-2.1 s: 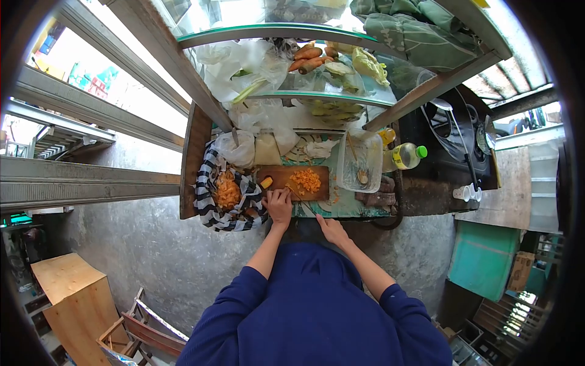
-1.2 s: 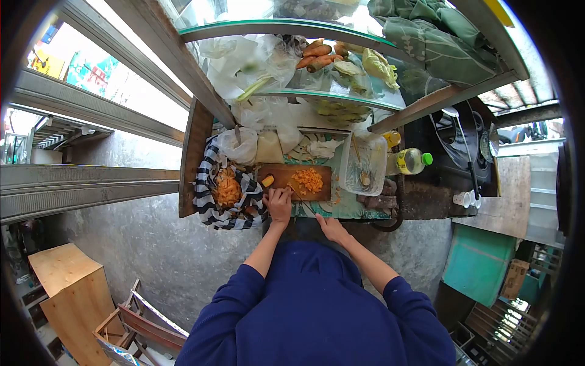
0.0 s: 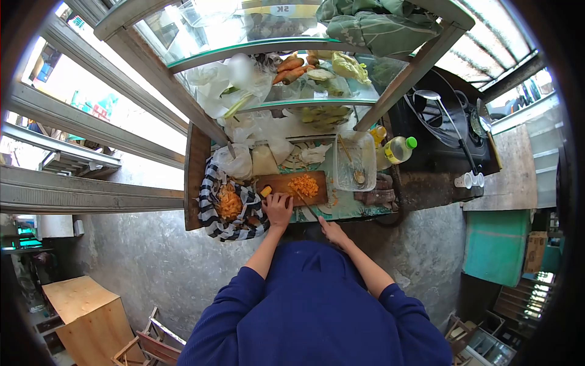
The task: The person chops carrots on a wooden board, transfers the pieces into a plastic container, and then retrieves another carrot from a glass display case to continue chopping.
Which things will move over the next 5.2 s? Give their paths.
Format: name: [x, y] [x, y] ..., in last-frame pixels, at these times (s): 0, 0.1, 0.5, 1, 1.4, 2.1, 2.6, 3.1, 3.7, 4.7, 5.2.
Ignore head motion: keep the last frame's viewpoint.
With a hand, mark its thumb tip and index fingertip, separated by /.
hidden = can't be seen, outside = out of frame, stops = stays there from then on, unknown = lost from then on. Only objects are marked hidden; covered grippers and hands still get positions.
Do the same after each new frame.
kitchen knife: [310, 210] [315, 212] [317, 206] [308, 214] [313, 209] [307, 214] [307, 214] [306, 212] [304, 211] [298, 207] [299, 207]
peeled carrot chunk: [266, 191] [266, 191] [266, 191] [270, 187] [268, 191] [272, 193] [277, 196] [279, 197] [288, 196] stops
left hand: [291, 198]/[287, 195] [293, 196]/[288, 193] [303, 189]/[296, 184] [276, 181]/[272, 178] [272, 194]/[267, 184] [277, 193]/[272, 185] [274, 192]/[274, 188] [281, 201]/[279, 188] [291, 200]/[284, 190] [288, 198]/[284, 190] [309, 183]/[312, 164]
right hand: [319, 218]/[323, 236] [320, 215]/[324, 230] [325, 217]/[333, 220] [314, 220]/[315, 226] [319, 212]/[321, 226] [312, 210]/[315, 225] [313, 212]/[316, 226] [315, 215]/[318, 228] [310, 215]/[314, 229] [303, 209]/[307, 218] [303, 209]/[309, 218]

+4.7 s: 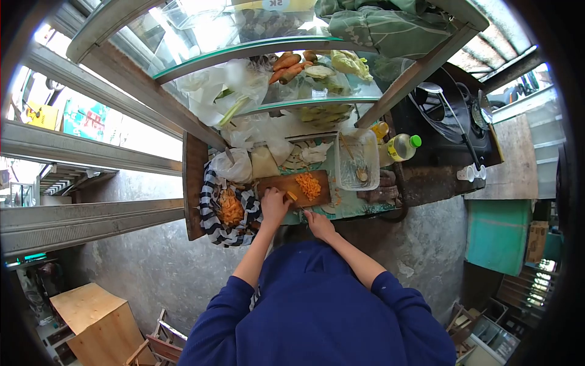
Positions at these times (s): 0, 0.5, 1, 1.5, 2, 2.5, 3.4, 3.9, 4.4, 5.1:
kitchen knife: [301, 209] [302, 208] [302, 207] [310, 201] [310, 210] stops
left hand: [290, 201]/[286, 193] [312, 184]/[313, 165] [308, 181]/[309, 163] [286, 204]/[287, 188] [294, 197]/[290, 188] stops
right hand: [307, 211]/[310, 219] [306, 211]/[313, 219] [307, 209]/[313, 218] [317, 206]/[319, 219] [317, 213]/[318, 220] [317, 216]/[318, 223] [320, 222]/[320, 229] [319, 221]/[320, 230] [317, 219]/[321, 228] [319, 222]/[316, 237]

